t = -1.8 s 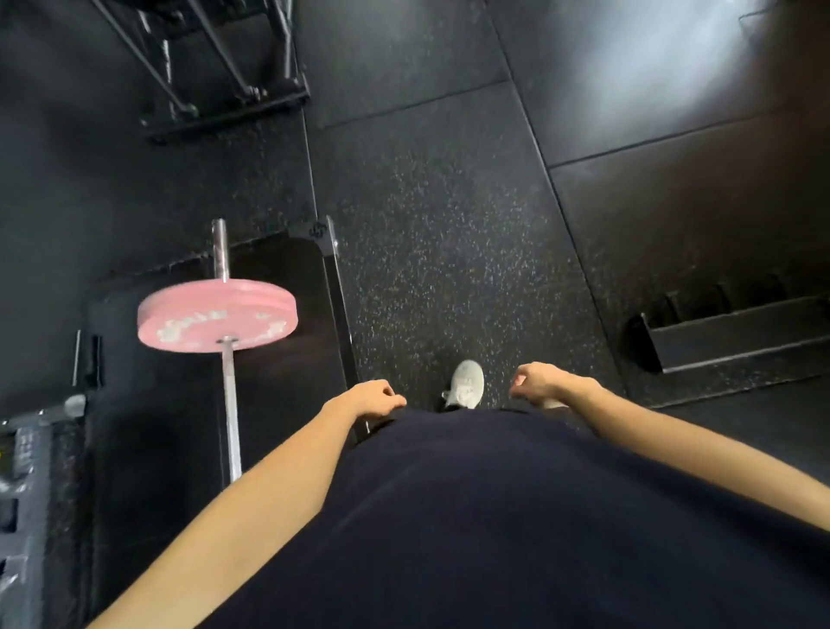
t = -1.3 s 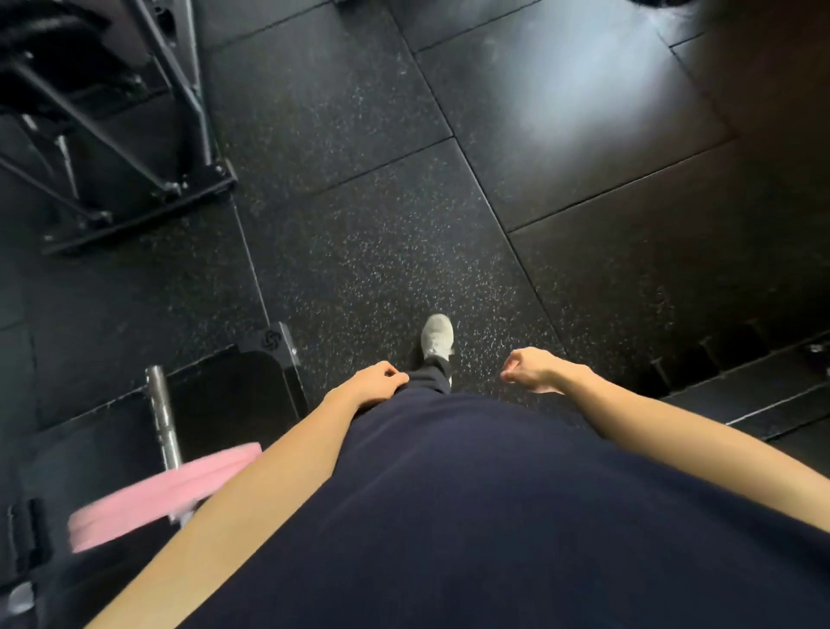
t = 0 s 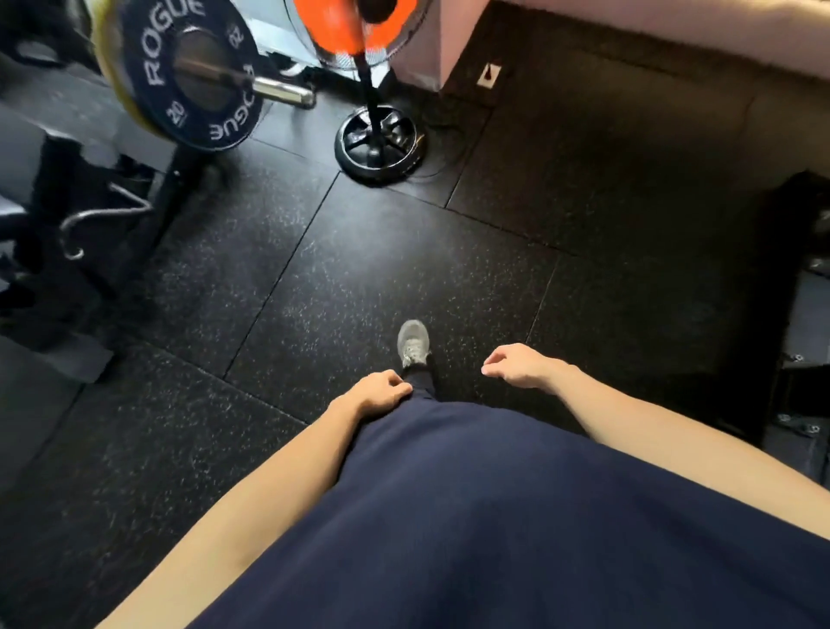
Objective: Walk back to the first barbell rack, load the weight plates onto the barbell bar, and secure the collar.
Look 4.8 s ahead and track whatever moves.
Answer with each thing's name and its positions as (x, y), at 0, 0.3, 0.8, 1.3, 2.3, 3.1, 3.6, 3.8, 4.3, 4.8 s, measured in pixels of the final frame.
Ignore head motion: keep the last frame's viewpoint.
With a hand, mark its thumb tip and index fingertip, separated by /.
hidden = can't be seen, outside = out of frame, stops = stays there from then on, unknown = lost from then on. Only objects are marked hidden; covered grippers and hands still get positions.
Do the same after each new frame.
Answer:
left hand: (406, 376)/(400, 380) (384, 221)/(377, 228) (445, 93)/(434, 103) outside outside outside unknown
right hand: (483, 361)/(484, 360) (481, 219)/(482, 220) (524, 91)/(523, 99) outside outside outside unknown

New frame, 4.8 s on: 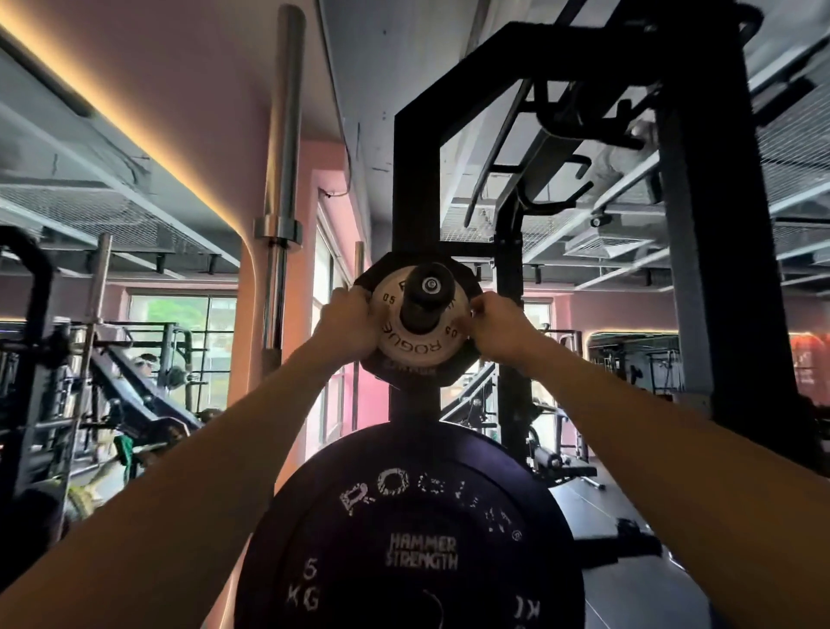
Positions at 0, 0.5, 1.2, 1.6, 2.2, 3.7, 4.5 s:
small white Rogue weight plate: (420, 319) (425, 306) (802, 414) hidden hidden outside outside
left hand: (382, 298)/(371, 318) (382, 281)/(383, 288) (696, 370)/(716, 388) unknown
right hand: (455, 317)/(459, 328) (463, 298)/(464, 312) outside unknown

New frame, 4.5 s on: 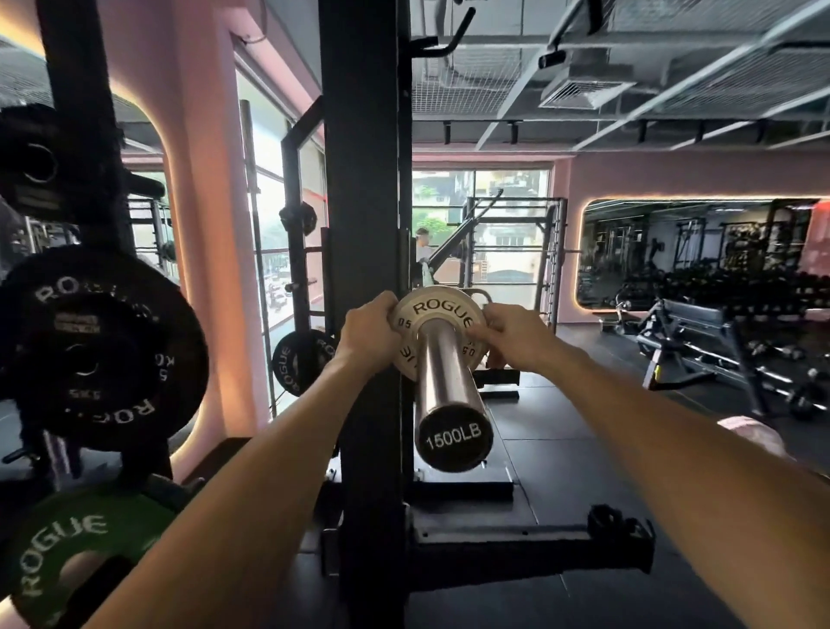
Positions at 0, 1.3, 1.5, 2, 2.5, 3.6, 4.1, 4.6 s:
small white Rogue weight plate: (438, 332) (432, 302) stops
black barbell collar: (606, 523) (606, 523) (606, 523) (606, 523) (603, 516) (623, 457) (660, 496) (510, 506)
left hand: (392, 327)/(400, 320) (492, 358)/(473, 362) (545, 369)/(524, 368) (623, 448)/(610, 442) (617, 536)/(608, 526) (614, 467)/(611, 454) (702, 492)/(665, 493) (558, 466)/(520, 511)
right hand: (470, 328)/(479, 335) (518, 342)/(527, 336) (570, 361)/(579, 355) (645, 454)/(646, 451) (638, 527)/(628, 508) (660, 441)/(649, 443) (747, 474)/(714, 478) (609, 497)/(582, 476)

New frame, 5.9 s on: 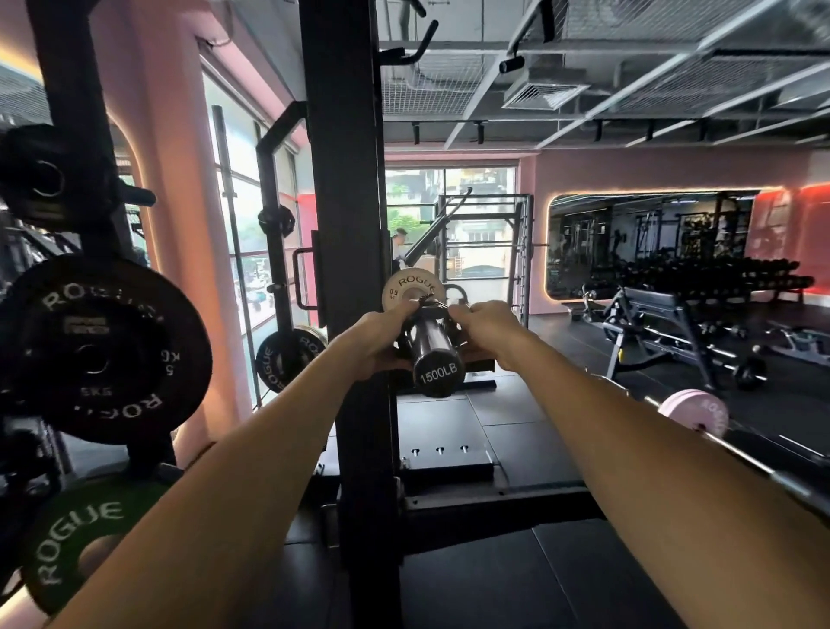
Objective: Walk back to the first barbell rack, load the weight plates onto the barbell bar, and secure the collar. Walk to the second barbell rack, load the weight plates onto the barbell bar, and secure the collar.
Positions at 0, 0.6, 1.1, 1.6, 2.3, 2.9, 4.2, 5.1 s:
black barbell collar: (429, 327) (418, 295) (415, 292) (412, 288) (417, 285) (416, 288) hidden hidden
left hand: (423, 304)/(419, 326) (410, 282)/(408, 303) (410, 279)/(408, 303) (415, 278)/(414, 305) (428, 274)/(429, 290) (403, 289)/(399, 301) outside outside
right hand: (449, 309)/(454, 324) (430, 290)/(435, 301) (420, 277)/(430, 288) (426, 286)/(404, 276) (426, 299)/(435, 302) (432, 306)/(435, 307) outside outside

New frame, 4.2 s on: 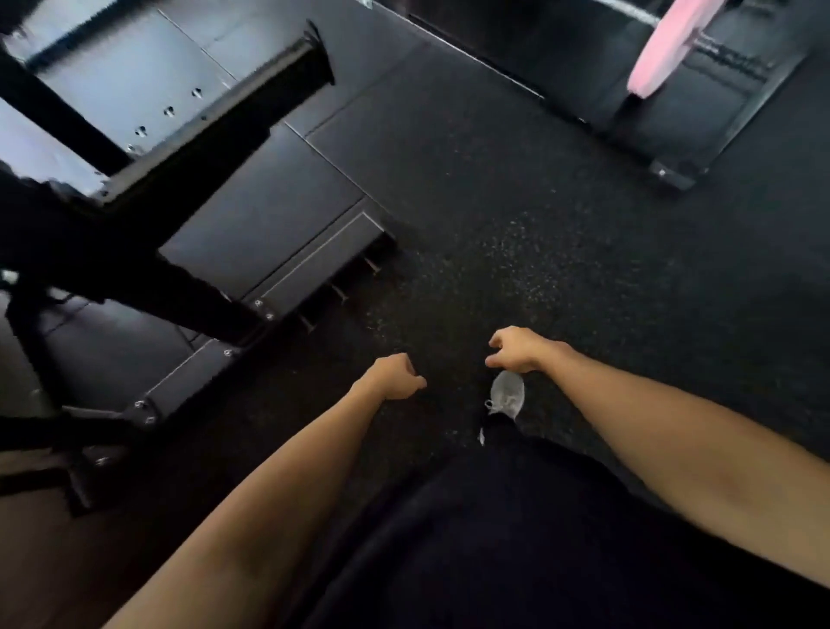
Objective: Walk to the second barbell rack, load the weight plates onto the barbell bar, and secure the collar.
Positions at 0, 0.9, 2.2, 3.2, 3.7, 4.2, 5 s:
left hand: (431, 378)/(415, 375) (483, 189)/(470, 201) outside outside outside outside outside
right hand: (492, 361)/(498, 344) (549, 181)/(548, 185) outside outside outside outside outside

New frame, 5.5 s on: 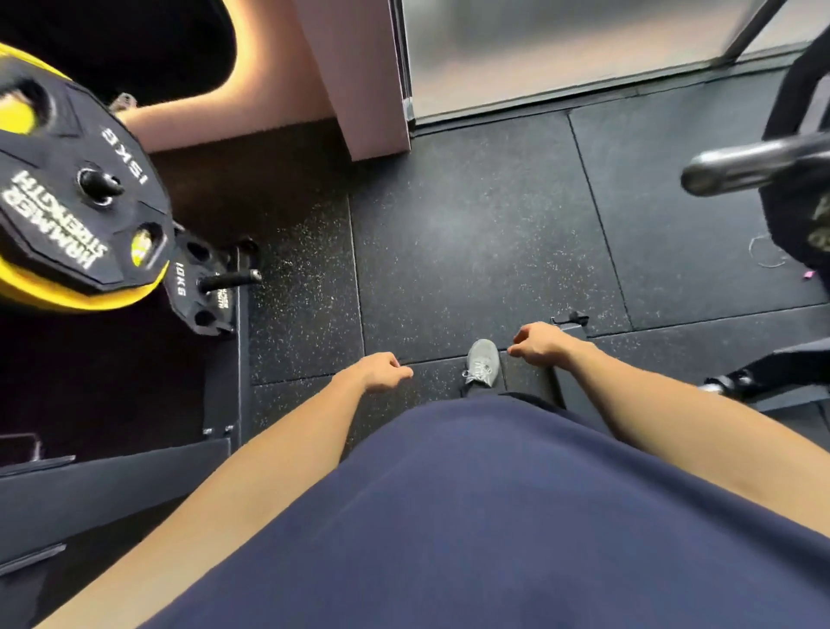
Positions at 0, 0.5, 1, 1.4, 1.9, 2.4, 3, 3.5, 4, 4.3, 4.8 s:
left hand: (412, 374)/(398, 377) (384, 264)/(376, 276) (189, 118)/(176, 147) outside unknown
right hand: (510, 353)/(518, 352) (452, 218)/(460, 217) (245, 83)/(240, 80) outside unknown

